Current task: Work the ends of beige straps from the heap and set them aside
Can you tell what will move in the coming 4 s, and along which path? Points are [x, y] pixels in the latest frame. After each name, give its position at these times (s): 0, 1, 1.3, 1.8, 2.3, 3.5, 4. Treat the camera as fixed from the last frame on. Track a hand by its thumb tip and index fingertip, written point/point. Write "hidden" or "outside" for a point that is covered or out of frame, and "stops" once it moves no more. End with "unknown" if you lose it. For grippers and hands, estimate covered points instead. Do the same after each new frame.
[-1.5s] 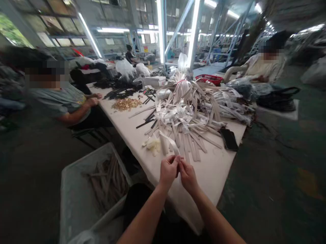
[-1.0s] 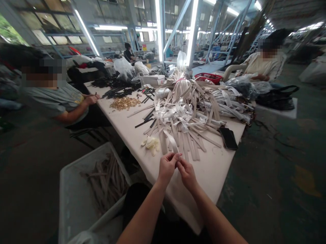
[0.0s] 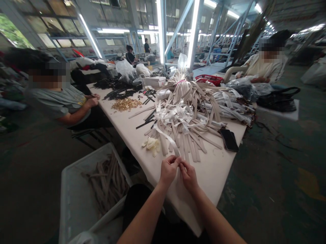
beige strap: [176, 155] [174, 159] [174, 156] [176, 157] [175, 156] [169, 142] [169, 138]
white plastic sleeve: [168, 138] [161, 136] [162, 136] [163, 136] [160, 135] [159, 118] [162, 119]
left hand: [181, 158]/[180, 162] [174, 154]/[176, 154] [177, 155]/[177, 156] [180, 159]/[181, 161] [179, 158]/[180, 159] [157, 125]/[160, 118] [167, 126]/[166, 115]
right hand: [180, 164]/[176, 161] [178, 164]/[174, 164] [178, 163]/[175, 161] [180, 163]/[175, 161] [179, 163]/[175, 162] [180, 166]/[178, 169] [179, 157]/[177, 159]

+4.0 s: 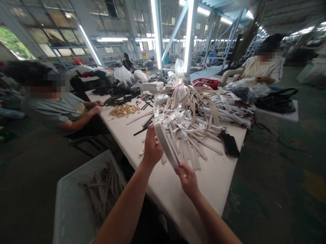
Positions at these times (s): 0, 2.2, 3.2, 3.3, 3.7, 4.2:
beige strap: [167, 148] [105, 199] hidden hidden hidden hidden
beige strap: hidden hidden [174, 143] [174, 142] [175, 150] [182, 173]
left hand: [164, 137]/[162, 125] [117, 200]/[113, 204] [178, 150]/[174, 143] [177, 150]/[174, 144] [173, 153]/[174, 154] [171, 155]/[169, 149]
right hand: [178, 168]/[176, 170] [171, 172]/[171, 171] [185, 154]/[184, 152] [185, 154]/[184, 151] [175, 158]/[173, 160] [184, 138]/[185, 138]

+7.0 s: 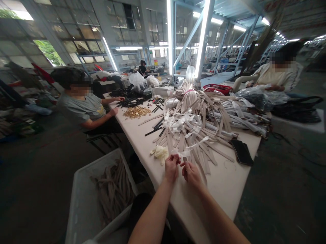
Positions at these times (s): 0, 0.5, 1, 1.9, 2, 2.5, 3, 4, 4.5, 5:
beige strap: [202, 175] [204, 176] [212, 179] [216, 182] [215, 182] [212, 176] [181, 150] [197, 179] [200, 181] [211, 179]
white plastic sleeve: [190, 149] [192, 146] [192, 145] [192, 147] [192, 147] [193, 143] [184, 151] [179, 146] [183, 146] [189, 150]
left hand: [177, 155]/[178, 158] [182, 156]/[182, 159] [184, 157]/[185, 159] [183, 156]/[183, 159] [185, 158]/[185, 161] [187, 154]/[187, 158] [186, 155]/[187, 159] [189, 155]/[189, 159] [193, 156]/[194, 161] unknown
right hand: [185, 162]/[181, 166] [184, 158]/[183, 163] [191, 157]/[186, 163] [184, 162]/[181, 168] [185, 161]/[182, 169] [187, 161]/[183, 166] [185, 163]/[180, 167] [189, 169]/[184, 172] [193, 171]/[188, 178] [198, 170]/[192, 176]

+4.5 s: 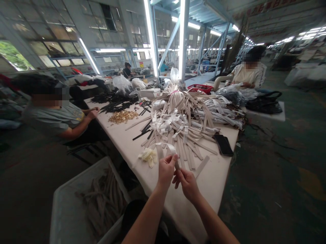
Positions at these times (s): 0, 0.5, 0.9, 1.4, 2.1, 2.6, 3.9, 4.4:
beige strap: [185, 179] [195, 175] [195, 174] [182, 181] [181, 182] [190, 180] [181, 180] [178, 183]
white plastic sleeve: [168, 147] [174, 151] [174, 151] [165, 146] [161, 144] [161, 145] [162, 148] [160, 153]

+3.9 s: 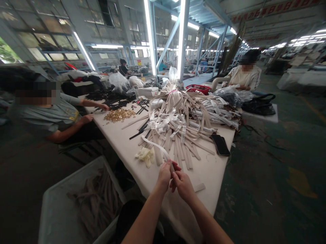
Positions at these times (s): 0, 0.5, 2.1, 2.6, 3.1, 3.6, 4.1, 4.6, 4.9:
beige strap: [179, 180] [176, 183] [175, 177] [171, 173] [171, 169] [172, 165] [171, 163] [169, 167] [169, 167]
white plastic sleeve: [160, 148] [158, 153] [161, 141] [165, 149] [165, 147] [165, 144] stops
left hand: [169, 159]/[174, 164] [167, 163]/[168, 171] [136, 110]/[138, 110] [170, 165]/[174, 171] [171, 160]/[173, 166] [172, 157]/[176, 163] [170, 158]/[176, 162] [168, 158]/[174, 161] [167, 153]/[169, 154]
right hand: [172, 172]/[171, 181] [172, 175]/[171, 183] [174, 177]/[171, 184] [169, 170]/[167, 178] [170, 166]/[168, 173] [171, 162]/[170, 172] [171, 166]/[170, 173] [171, 169]/[169, 176] [171, 171]/[170, 177]

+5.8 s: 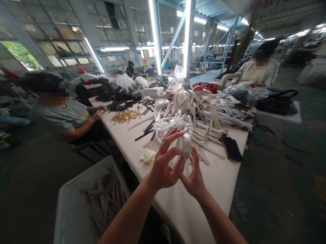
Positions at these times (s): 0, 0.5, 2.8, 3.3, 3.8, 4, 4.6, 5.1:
beige strap: [185, 149] [93, 141] hidden hidden hidden hidden hidden hidden
white plastic sleeve: [183, 140] [77, 148] hidden hidden hidden hidden hidden hidden
white plastic sleeve: hidden hidden [179, 157] [187, 160] [185, 157] [176, 153] [171, 153] [169, 152]
left hand: [187, 159]/[186, 161] [85, 158]/[90, 155] unknown
right hand: [177, 169]/[194, 149] [177, 183]/[175, 178] [181, 160]/[182, 158] [190, 157]/[190, 160] [189, 158]/[188, 159] [186, 162]/[186, 162] [177, 163]/[176, 169] [187, 165]/[188, 160]

